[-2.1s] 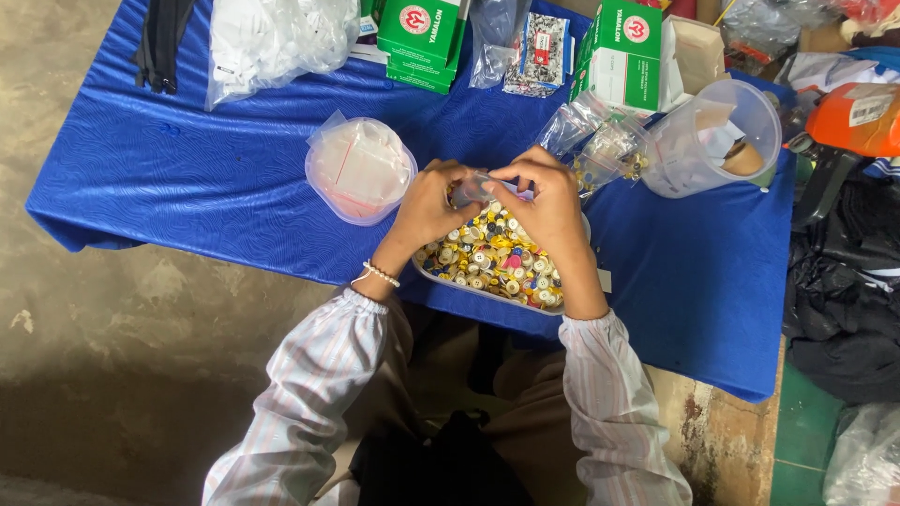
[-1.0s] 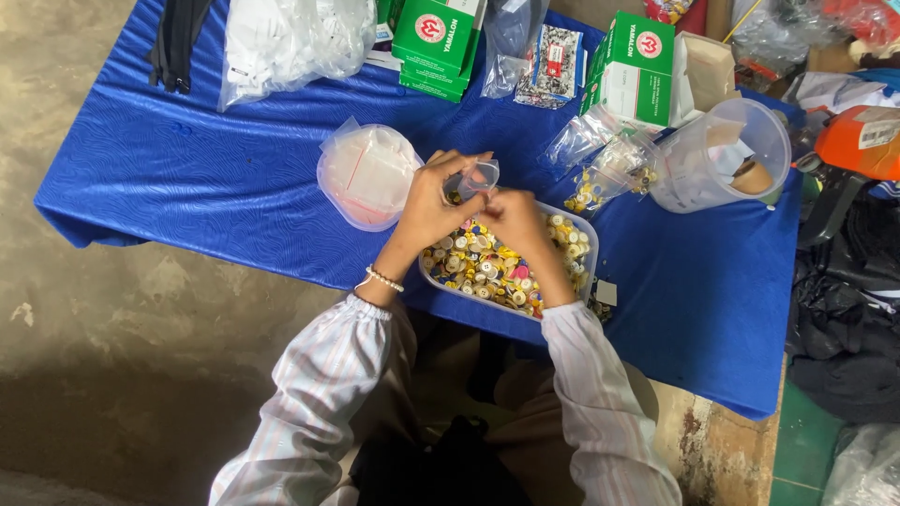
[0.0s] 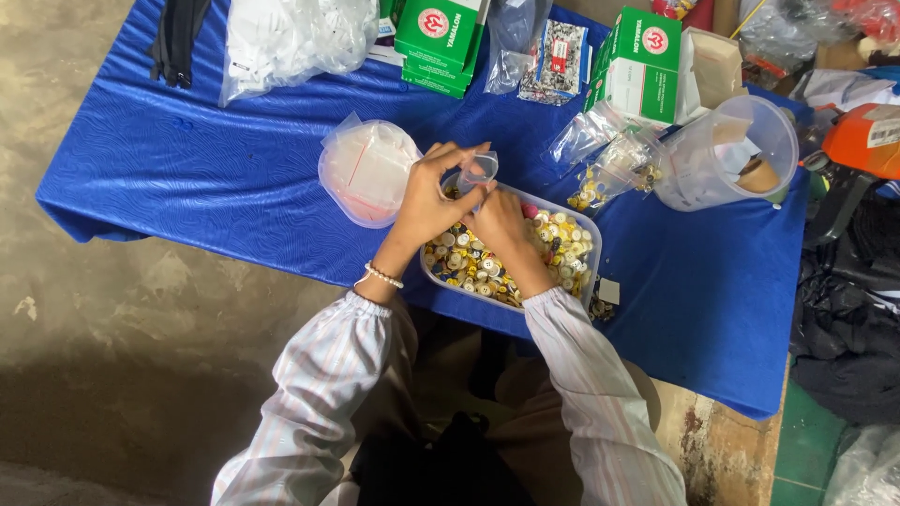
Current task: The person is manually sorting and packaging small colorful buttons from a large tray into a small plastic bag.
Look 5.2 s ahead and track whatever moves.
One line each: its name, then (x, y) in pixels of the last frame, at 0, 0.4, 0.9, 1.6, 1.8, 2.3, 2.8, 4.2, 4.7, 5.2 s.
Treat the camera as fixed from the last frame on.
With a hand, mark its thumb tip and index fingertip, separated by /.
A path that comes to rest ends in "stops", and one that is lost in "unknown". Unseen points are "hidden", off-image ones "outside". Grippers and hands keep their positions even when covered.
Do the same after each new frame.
small clear zip bag with blue buttons: (474, 171) (473, 173) (484, 190) (470, 171) (471, 179) (483, 195) (496, 196) (514, 234) (587, 138) (575, 141)
small blue button: hidden (487, 203) (503, 184) hidden hidden hidden hidden hidden hidden hidden
left hand: (487, 189)/(492, 151) (485, 190)/(491, 152) (500, 211)/(498, 191) (488, 189)/(489, 168) (488, 195)/(484, 176) (499, 214)/(493, 196) (517, 204)/(510, 171) (533, 219)/(543, 220) (445, 131)/(450, 115) (334, 99)/(334, 82)
right hand: (460, 201)/(475, 203) (469, 206)/(472, 207) (506, 194)/(507, 178) (479, 231)/(478, 230) (478, 237)/(481, 236) (511, 193)/(512, 187) (486, 236)/(503, 207) (544, 227)/(542, 216) (602, 149)/(604, 137) (587, 151)/(586, 139)

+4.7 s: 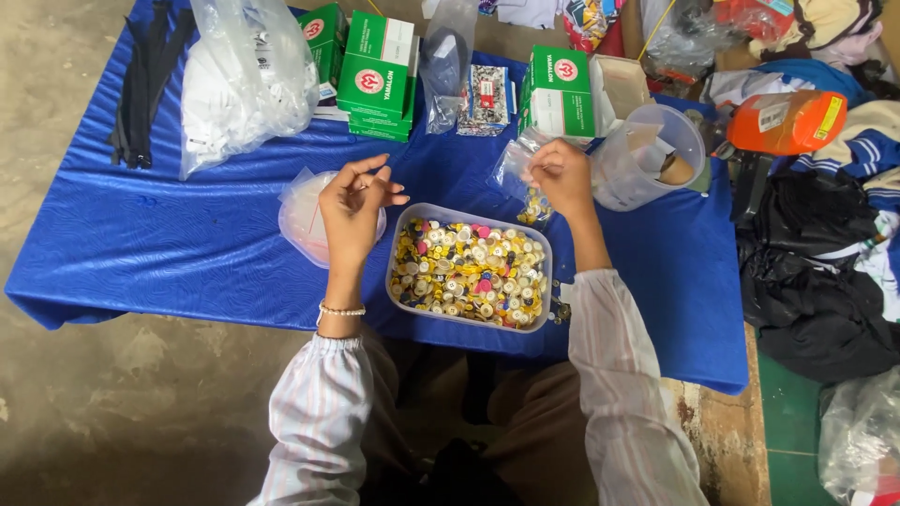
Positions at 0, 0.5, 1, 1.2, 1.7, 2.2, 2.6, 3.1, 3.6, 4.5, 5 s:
small clear zip bag with red seal: hidden hidden hidden hidden hidden hidden hidden (316, 210) (484, 245) (478, 220) (492, 201)
pile of clear bags of buttons: (537, 190) (537, 190) (537, 190) (537, 190) (557, 170) (548, 170) stops
left hand: (385, 173)/(387, 158) (282, 160)/(281, 145) (448, 112)/(450, 109) (498, 124)/(485, 131) (507, 142)/(500, 155) (501, 194)/(502, 160) (364, 170)/(352, 161) (329, 215)/(322, 212) (479, 246)/(487, 232) (493, 245)/(491, 240) (473, 226)/(469, 227)
right hand: (535, 168)/(534, 158) (526, 172)/(523, 162) (597, 165)/(592, 163) (578, 188)/(574, 195) (537, 202)/(574, 195) (533, 210)/(553, 200) (565, 196)/(584, 190) (530, 209)/(536, 199) (491, 244)/(495, 221) (498, 237)/(495, 231) (506, 226)/(501, 227)

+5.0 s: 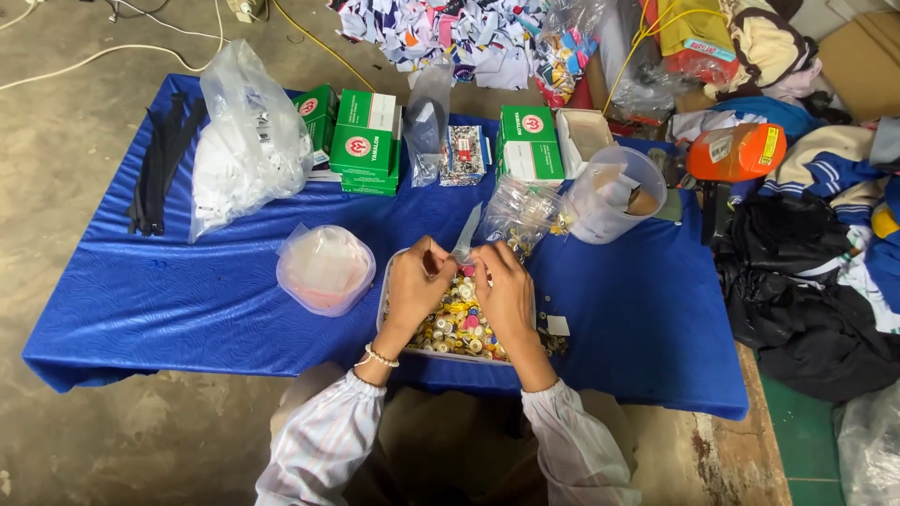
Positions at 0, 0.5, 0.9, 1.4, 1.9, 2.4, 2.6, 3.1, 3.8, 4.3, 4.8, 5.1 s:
small clear zip bag with red seal: (465, 239) (445, 247) (468, 260) (464, 267) (467, 267) (453, 266) (421, 244) (375, 255) (343, 251) (368, 262) (409, 280) (390, 264)
left hand: (450, 263)/(447, 264) (470, 283)/(464, 278) (475, 282)/(465, 269) (447, 277)/(457, 235) (469, 274)/(472, 249) (458, 277)/(458, 257) (434, 248)/(423, 222) (393, 271)/(377, 235) (363, 266)/(341, 229) (389, 279)/(374, 240) (423, 299)/(422, 262) (404, 279)/(394, 240)
right hand: (479, 260)/(474, 261) (473, 258)/(467, 247) (488, 265)/(480, 260) (470, 278)/(473, 264) (460, 275)/(469, 268) (458, 280)/(458, 268) (490, 259)/(489, 247) (490, 300)/(499, 289) (487, 319)/(498, 303) (438, 323)/(436, 316) (428, 279)/(424, 267) (420, 308)/(415, 302)

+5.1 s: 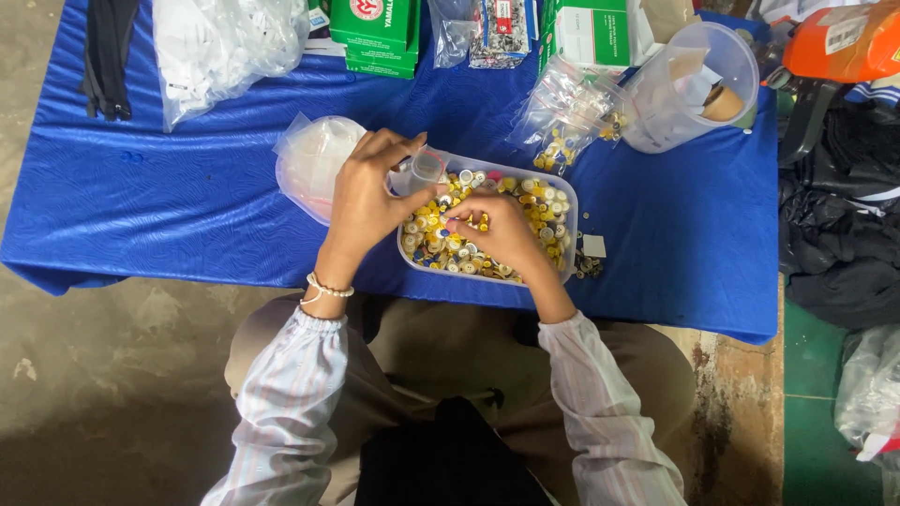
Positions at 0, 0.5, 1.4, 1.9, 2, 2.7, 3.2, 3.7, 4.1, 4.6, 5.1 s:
small clear zip bag with red seal: (420, 171) (431, 171) (432, 173) (434, 174) (435, 174) (433, 175) (434, 176) (442, 178) (437, 178) stops
left hand: (437, 191)/(426, 140) (442, 194)/(435, 142) (444, 194)/(436, 144) (445, 197)/(439, 145) (447, 198)/(441, 147) (444, 199)/(438, 152) (443, 196)/(436, 150) (447, 201)/(442, 158) (444, 201)/(441, 155) (446, 202)/(443, 156) (441, 198)/(436, 154)
right hand: (451, 224)/(445, 217) (462, 225)/(460, 219) (464, 205)/(460, 200) (477, 206)/(474, 201) (480, 192)/(480, 185) (466, 208)/(461, 204) (458, 215)/(457, 209) (462, 173)/(466, 159) (459, 221)/(458, 214) (474, 187)/(474, 178) (444, 210)/(443, 203)

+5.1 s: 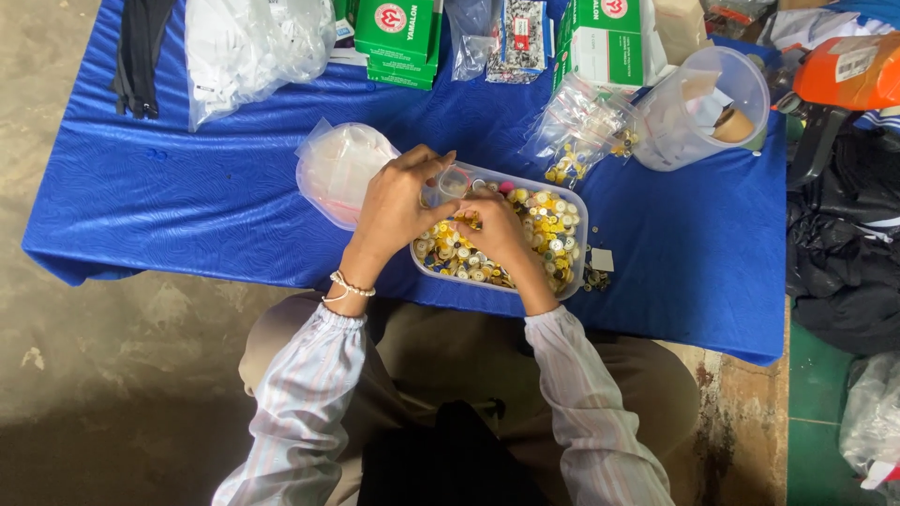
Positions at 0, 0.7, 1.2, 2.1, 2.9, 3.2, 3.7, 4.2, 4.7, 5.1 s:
small clear zip bag with red seal: (450, 184) (453, 186) (505, 186) (512, 177) (508, 179) (493, 179) (506, 191) stops
left hand: (456, 206)/(453, 162) (461, 206)/(458, 162) (511, 206)/(515, 157) (518, 200)/(519, 151) (514, 199)/(513, 154) (501, 197)/(502, 154) (510, 209)/(516, 165) stops
right hand: (456, 218)/(455, 211) (483, 201)/(481, 201) (561, 167)/(561, 160) (522, 239)/(518, 239) (504, 227)/(503, 223) (527, 199)/(523, 196) (532, 259)/(527, 257) (531, 271)/(533, 261) (532, 266)/(533, 260) (529, 262)/(538, 263)

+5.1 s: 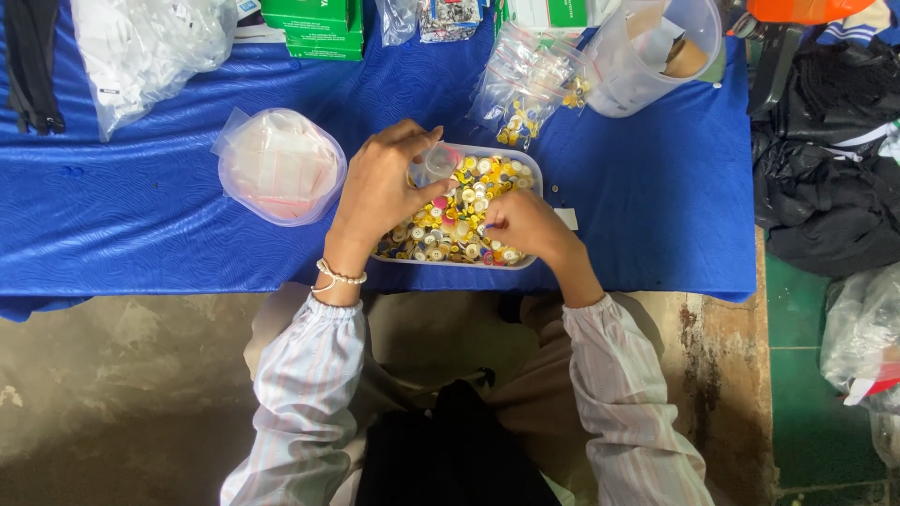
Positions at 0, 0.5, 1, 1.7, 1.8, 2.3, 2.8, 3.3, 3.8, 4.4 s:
small clear zip bag with red seal: (436, 164) (464, 187) (427, 162) (435, 165) (437, 171) (444, 173) (437, 171) stops
small dark blue button: (489, 226) (485, 174) hidden hidden hidden hidden hidden hidden hidden hidden
small blue button: hidden hidden hidden (468, 183) (479, 166) hidden hidden hidden hidden hidden
left hand: (446, 185)/(441, 135) (469, 209)/(473, 169) (436, 183)/(433, 132) (441, 186)/(438, 136) (443, 193)/(443, 145) (447, 196)/(451, 150) (441, 194)/(443, 144) stops
right hand: (485, 235)/(495, 233) (482, 185)/(479, 173) (462, 211)/(464, 206) (477, 192)/(468, 182) (483, 178)/(478, 169) (506, 190)/(503, 181) (492, 193)/(489, 188) (488, 184)/(477, 174) (482, 188)/(480, 181) (474, 185)/(472, 186)

